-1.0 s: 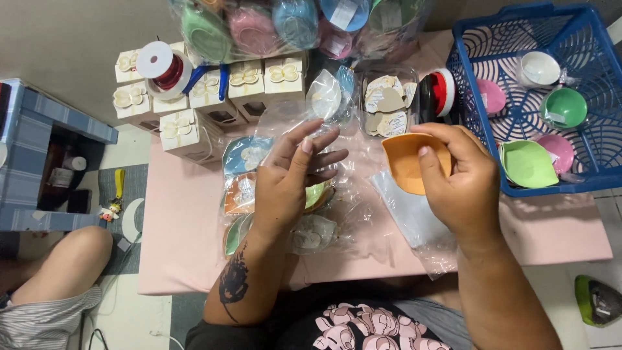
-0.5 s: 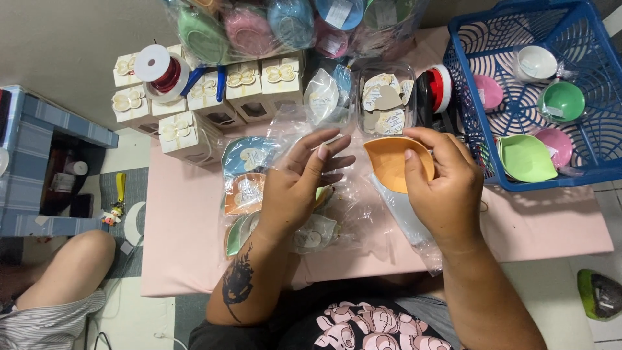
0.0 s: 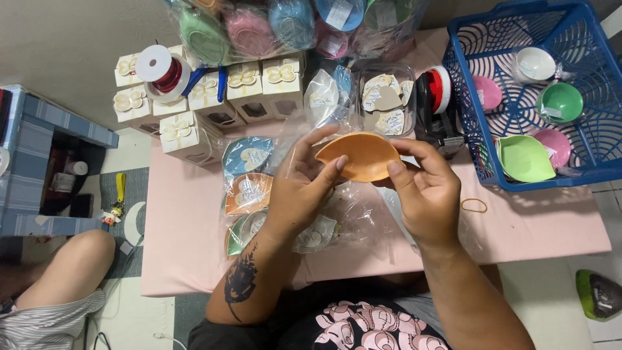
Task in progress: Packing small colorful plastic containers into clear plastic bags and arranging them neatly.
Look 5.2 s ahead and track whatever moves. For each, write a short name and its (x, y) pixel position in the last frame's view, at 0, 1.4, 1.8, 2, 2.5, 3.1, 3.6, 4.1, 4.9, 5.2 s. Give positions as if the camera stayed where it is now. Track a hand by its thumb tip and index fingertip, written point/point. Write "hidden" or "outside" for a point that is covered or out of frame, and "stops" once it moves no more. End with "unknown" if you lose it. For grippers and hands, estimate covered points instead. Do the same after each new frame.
orange leaf-shaped dish: (360, 157) (371, 257) (378, 261) (377, 258) (376, 252) (376, 253) (376, 254) (373, 254) (401, 179) (401, 179)
small clear plastic bag: (294, 144) (370, 264) (375, 266) (374, 263) (375, 260) (376, 260) (376, 261) (374, 259) (403, 174) (403, 174)
heart-shaped paper tag: hidden hidden hidden hidden (388, 105) (404, 205) (401, 224) (372, 254) (399, 184) (399, 184)
left hand: (342, 159)/(331, 124) (356, 242)/(368, 219) (357, 254)/(374, 226) (357, 252)/(372, 224) (357, 248)/(367, 218) (355, 242)/(369, 219) (351, 238)/(367, 218) (361, 233)/(383, 212) (338, 301)/(364, 272) (254, 270)/(279, 246)
right hand: (397, 159)/(395, 143) (408, 117)/(401, 110) (408, 107)/(393, 106) (414, 105)/(396, 104) (397, 102)/(395, 98) (421, 208)/(414, 193) (420, 214)/(413, 204) (399, 231)/(391, 226) (409, 121)/(403, 104) (339, 95)/(349, 79)

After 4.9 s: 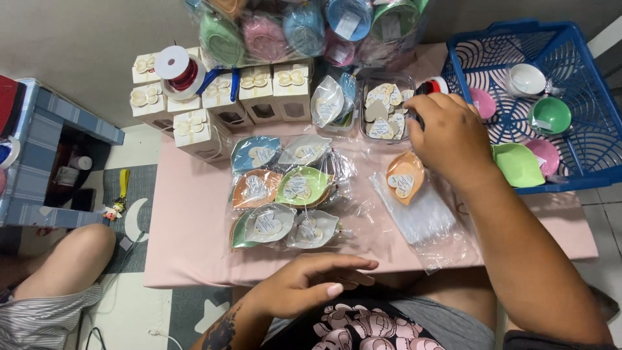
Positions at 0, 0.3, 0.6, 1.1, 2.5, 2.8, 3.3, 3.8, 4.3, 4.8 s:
bagged white leaf-shaped dish: (327, 100) (327, 100) (332, 97) (363, 100) (427, 232) (408, 275) (394, 281) (411, 256) (430, 219) (364, 216)
bagged blue leaf-shaped dish: (346, 92) (346, 92) (346, 92) (346, 92) (363, 223) (372, 234) (370, 258) (387, 256) (408, 225) (443, 221)
left hand: (342, 286)/(367, 261) (265, 253)/(288, 233) (250, 242)/(271, 227) (248, 238)/(270, 224) (349, 231)/(356, 199) (380, 254)/(385, 228) (378, 265)/(381, 247) (367, 259)/(390, 240) (342, 264)/(335, 258) (306, 250)/(305, 239)
right hand: (411, 125)/(406, 108) (346, 99)/(355, 84) (352, 78)/(347, 82) (375, 74)/(363, 84) (433, 166)/(427, 166) (378, 211)/(368, 199) (396, 307)/(386, 256) (412, 279)/(408, 242) (429, 239)/(437, 207) (378, 233)/(372, 204)

